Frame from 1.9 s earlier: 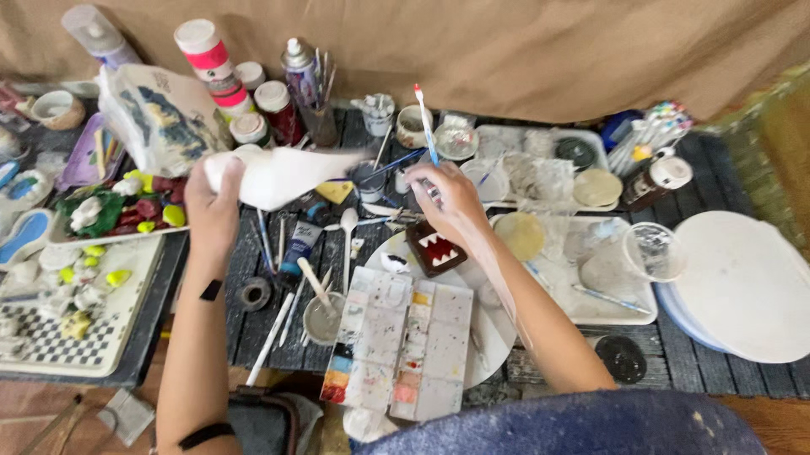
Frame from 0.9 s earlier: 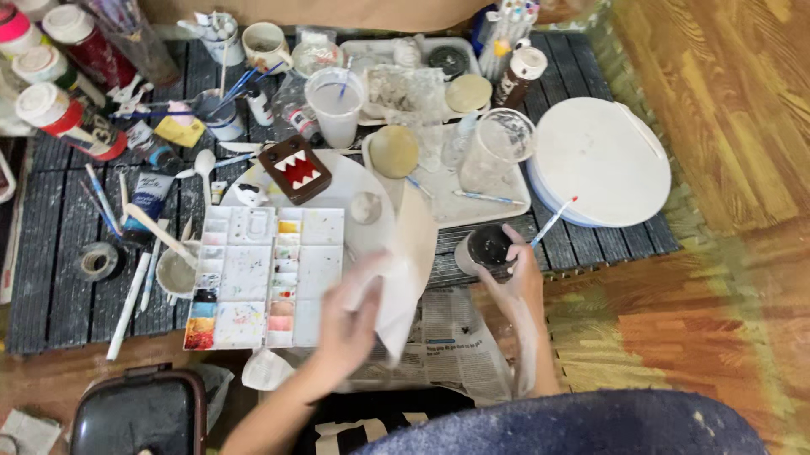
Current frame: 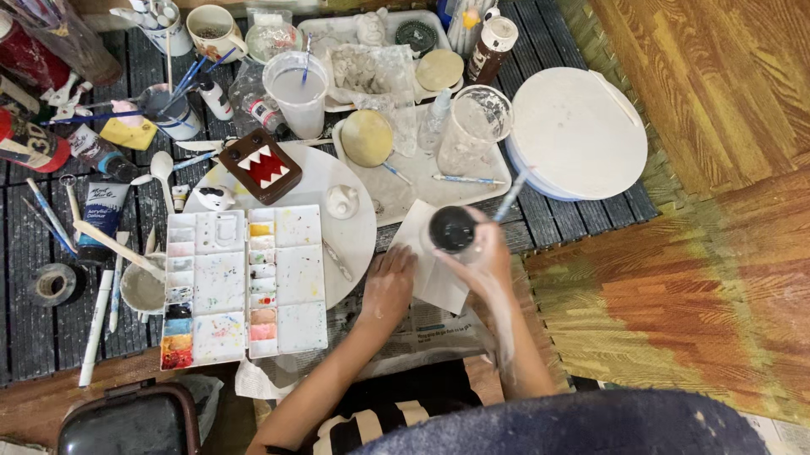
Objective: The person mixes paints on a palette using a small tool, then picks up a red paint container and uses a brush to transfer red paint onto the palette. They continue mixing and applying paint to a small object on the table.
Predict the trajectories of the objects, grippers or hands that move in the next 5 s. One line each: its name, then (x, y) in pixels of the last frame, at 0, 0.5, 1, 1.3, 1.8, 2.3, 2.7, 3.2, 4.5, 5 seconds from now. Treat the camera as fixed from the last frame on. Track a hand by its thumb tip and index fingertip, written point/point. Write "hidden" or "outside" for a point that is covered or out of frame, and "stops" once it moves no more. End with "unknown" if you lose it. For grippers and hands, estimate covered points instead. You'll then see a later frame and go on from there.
blue and white paintbrush: (509, 200) (530, 216) (478, 291) (495, 308) (493, 316) (490, 312) (356, 313) (347, 325) (376, 333) (372, 330)
left hand: (404, 273)/(409, 256) (413, 286)/(401, 254) (449, 310)/(451, 307) (448, 307)/(451, 306) (444, 307)/(448, 309) (444, 311)/(448, 308) (330, 366)/(342, 343) (301, 363)/(319, 358) (295, 347)/(321, 340) (295, 347)/(318, 343)
right hand: (440, 252)/(473, 233) (490, 260)/(493, 245) (529, 306)/(501, 310) (516, 315)/(513, 313) (512, 320)/(508, 319) (510, 317)/(507, 316) (384, 325)/(377, 320) (364, 329)/(354, 321) (398, 335)/(388, 329) (391, 332)/(379, 323)

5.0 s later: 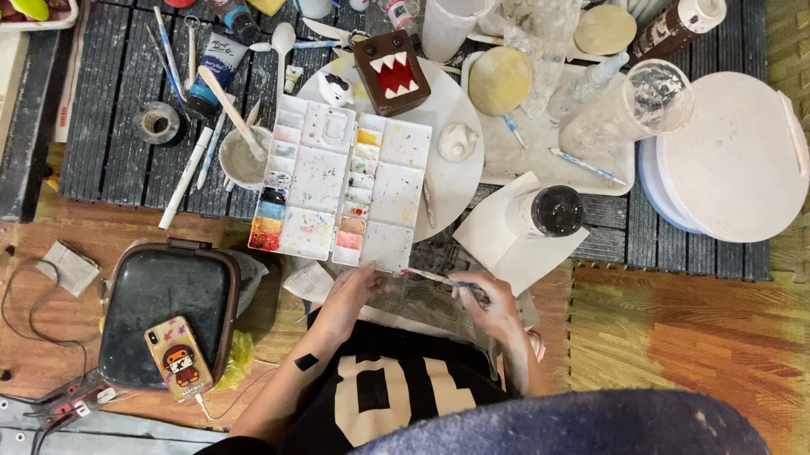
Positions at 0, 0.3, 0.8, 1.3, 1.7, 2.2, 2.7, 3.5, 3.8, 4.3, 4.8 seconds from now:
blue and white paintbrush: (443, 279) (445, 282) (450, 281) (623, 252) (585, 178) (578, 180) (553, 178) (562, 187) (576, 200) (563, 178) (676, 203)
jar of white paint: (542, 214) (542, 214) (542, 214) (542, 214) (531, 211) (528, 212) (521, 216) (523, 217) (529, 229) (523, 210) (530, 215)
black jar lid: (557, 211) (557, 211) (557, 211) (557, 211) (551, 209) (544, 210) (540, 218) (540, 217) (552, 231) (537, 209) (617, 211)
left hand: (371, 265)/(390, 270) (371, 266)/(389, 271) (364, 266)/(382, 277) (411, 297)/(418, 292) (544, 245)/(540, 186) (544, 241)/(548, 190) (542, 243)/(540, 194) (541, 247)/(549, 198) (533, 264)/(562, 207) (544, 239)/(548, 187) (542, 247)/(549, 195)
right hand: (460, 288)/(453, 276) (461, 293)/(454, 279) (470, 290)/(461, 279) (605, 270)/(589, 272) (525, 215)/(578, 192) (525, 214)/(561, 192) (523, 230)/(543, 197) (520, 220)/(556, 195) (536, 253)/(549, 214) (516, 211)/(554, 188) (602, 217)/(628, 225)

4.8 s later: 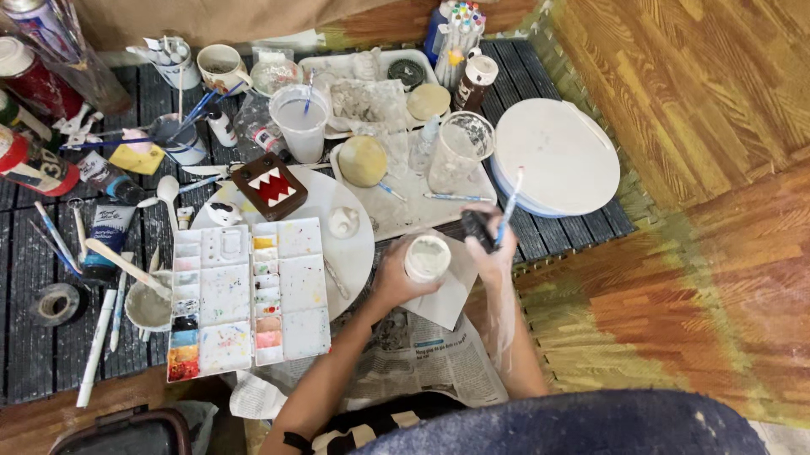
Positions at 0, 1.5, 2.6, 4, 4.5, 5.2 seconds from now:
white paper towel: (443, 293) (443, 293) (456, 274) stops
blue and white paintbrush: (509, 209) (563, 233) (481, 344) (474, 336) stops
black jar lid: (478, 230) (500, 238) stops
left hand: (439, 281)/(425, 238) (437, 322)/(441, 322) (441, 327)/(446, 325) (443, 320)/(441, 311) (438, 322)/(436, 312) (431, 318)/(429, 312)
right hand: (467, 240)/(488, 238) (549, 242)/(545, 248) (491, 353)/(490, 360) (481, 344)/(487, 354) (476, 347)/(484, 353) (482, 350)/(490, 358)

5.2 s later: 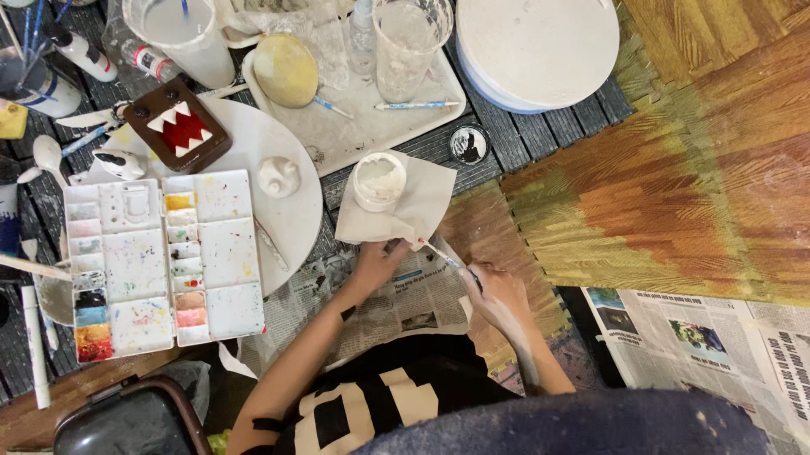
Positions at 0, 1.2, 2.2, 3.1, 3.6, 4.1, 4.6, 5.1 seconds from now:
blue and white paintbrush: (451, 262) (458, 266) (482, 249) (465, 259) (466, 257) (460, 257) (468, 249) (461, 258)
left hand: (406, 245)/(405, 238) (422, 252)/(414, 237) (414, 251)/(407, 238) stops
right hand: (462, 273)/(472, 278) (463, 277)/(471, 276) (493, 258)/(495, 272) (474, 265)/(478, 272) (472, 266)/(473, 265) (464, 268)/(468, 263) (473, 264)/(474, 268) (466, 266)/(468, 262)

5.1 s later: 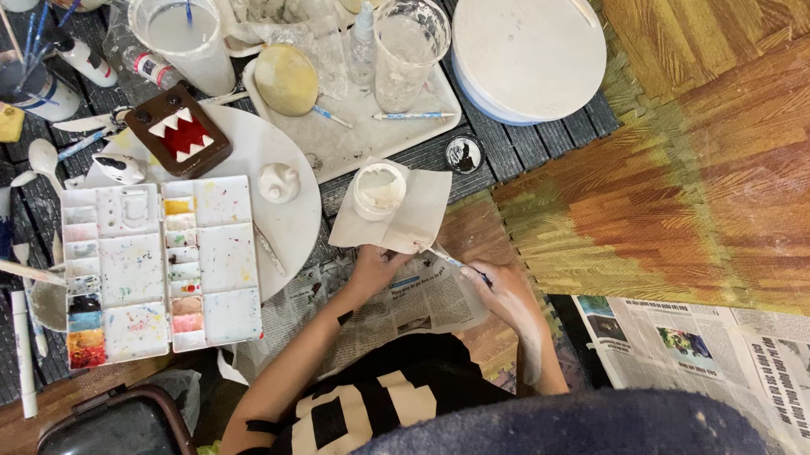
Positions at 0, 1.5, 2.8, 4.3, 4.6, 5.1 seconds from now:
blue and white paintbrush: (458, 264) (476, 207) (439, 223) (434, 209) (430, 217) (437, 210)
left hand: (415, 253)/(413, 241) (386, 255)/(374, 243) (390, 213)/(358, 175) (389, 218)/(371, 174) (388, 216)/(370, 171) (388, 215)/(361, 170)
right hand: (464, 272)/(465, 269) (477, 243)/(481, 231) (442, 225)/(444, 219) (436, 215)/(441, 211) (431, 220)/(432, 215) (452, 217)/(447, 212)

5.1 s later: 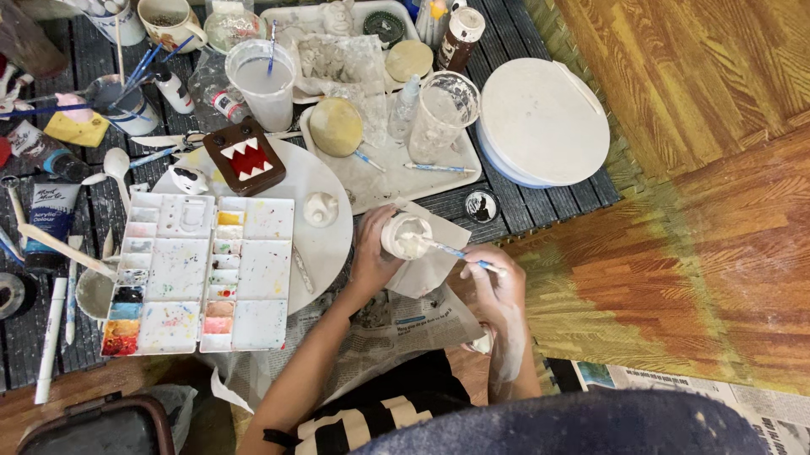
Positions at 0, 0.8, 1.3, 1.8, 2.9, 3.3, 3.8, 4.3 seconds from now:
blue and white paintbrush: (458, 254) (375, 260) (292, 295) (291, 302) (264, 285) (253, 285) (257, 286) (249, 283)
left hand: (411, 255)/(394, 211) (360, 386)/(360, 333) (187, 402)/(187, 395) (285, 338)/(278, 320) (173, 381)/(163, 373) (194, 373)/(181, 367) (197, 374)/(186, 369) (199, 373)/(188, 365)
right hand: (471, 262)/(468, 257) (409, 278)/(400, 267) (330, 298)/(313, 290) (334, 314)/(316, 302) (290, 287)/(278, 278) (293, 282)/(280, 273) (277, 283)/(263, 277) (274, 280)/(258, 277)

